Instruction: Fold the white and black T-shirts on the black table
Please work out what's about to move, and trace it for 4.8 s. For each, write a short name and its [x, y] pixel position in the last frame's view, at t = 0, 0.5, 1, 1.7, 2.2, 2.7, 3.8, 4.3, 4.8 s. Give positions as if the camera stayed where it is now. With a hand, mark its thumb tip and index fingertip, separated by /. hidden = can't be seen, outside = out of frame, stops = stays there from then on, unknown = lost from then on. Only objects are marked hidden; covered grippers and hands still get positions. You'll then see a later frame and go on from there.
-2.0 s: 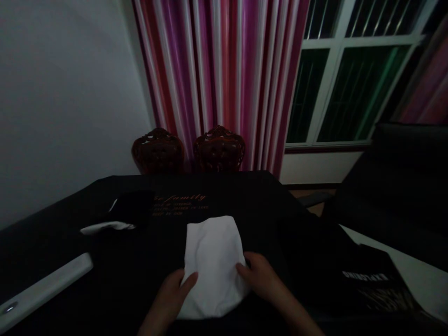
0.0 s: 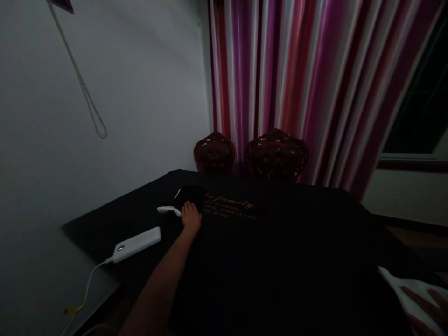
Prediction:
black Chanel logo T-shirt: [190, 197] [205, 201] [264, 304] [262, 299] outside outside [274, 296] [272, 299] [267, 284]
left hand: [200, 212]/[198, 204] [206, 193]/[211, 193] [249, 315]/[255, 312] outside [150, 198]/[162, 193] [189, 140]/[190, 132] outside unknown

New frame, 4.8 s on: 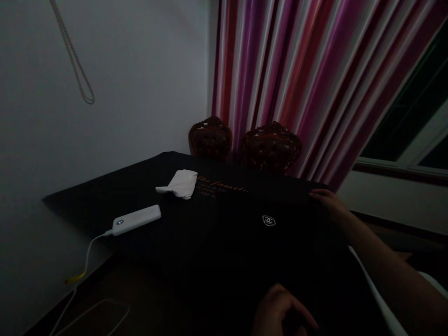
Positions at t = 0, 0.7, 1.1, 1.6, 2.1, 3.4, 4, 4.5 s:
black Chanel logo T-shirt: [259, 257] [228, 251] [232, 251] [235, 250] [228, 243] [233, 258] [233, 261] [261, 269]
right hand: [310, 194]/[312, 194] [235, 197]/[233, 194] [223, 211]/[226, 206] [227, 215]/[236, 203] [226, 215]/[236, 202] [248, 217]/[248, 208] outside/[242, 324] [306, 269]/[291, 256]

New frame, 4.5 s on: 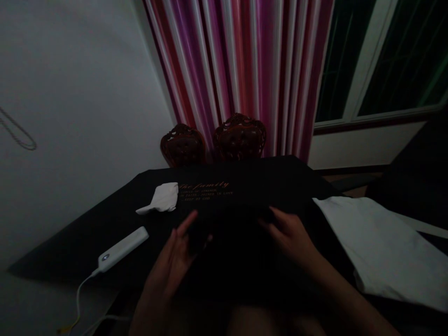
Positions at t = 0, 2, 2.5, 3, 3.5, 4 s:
black Chanel logo T-shirt: [231, 243] [334, 211] stops
white T-shirt with small chest emblem: [162, 198] [162, 198] [163, 198] [244, 216] [250, 274] [261, 282]
left hand: [179, 231]/[191, 221] [251, 210]/[242, 198] [174, 205]/[172, 203] [216, 211]/[220, 211] [230, 236]/[238, 242] [257, 252]/[255, 245]

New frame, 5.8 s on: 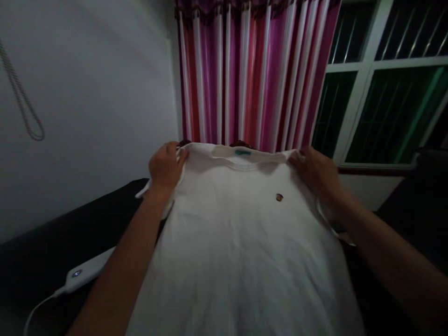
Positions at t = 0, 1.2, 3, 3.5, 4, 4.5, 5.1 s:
white T-shirt with small chest emblem: [242, 247] [240, 269] [219, 253] [210, 270] [219, 260] [213, 259] [213, 256]
left hand: [185, 159]/[176, 152] [221, 224]/[219, 214] [221, 285]/[225, 282] [157, 300]/[154, 301] [181, 297]/[175, 307] [196, 215]/[190, 220] [211, 228]/[217, 219]
right hand: [287, 164]/[294, 159] [262, 224]/[262, 217] [241, 187]/[243, 187] [202, 212]/[203, 208] [211, 227]/[217, 218] unknown

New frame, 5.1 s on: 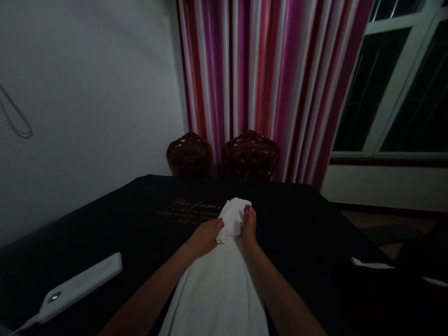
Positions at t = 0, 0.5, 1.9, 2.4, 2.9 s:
white T-shirt with small chest emblem: [218, 275] [218, 278] hidden [226, 279] [264, 331]
left hand: [216, 238]/[224, 227] [200, 239]/[214, 231] unknown
right hand: [250, 212]/[248, 204] [221, 229]/[227, 216] unknown

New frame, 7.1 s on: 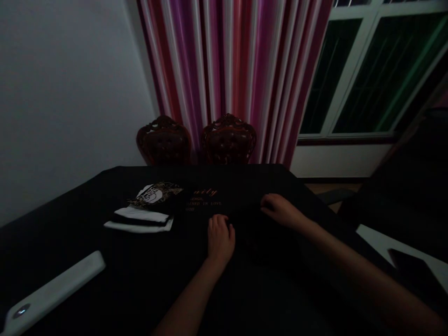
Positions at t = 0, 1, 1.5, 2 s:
black WE11DONE T-shirt: [252, 229] [285, 284] outside [336, 276]
left hand: [229, 226]/[230, 222] [285, 297]/[275, 268] [192, 242]/[211, 217] [213, 147]/[209, 124]
right hand: [264, 210]/[261, 207] [298, 307]/[287, 264] unknown

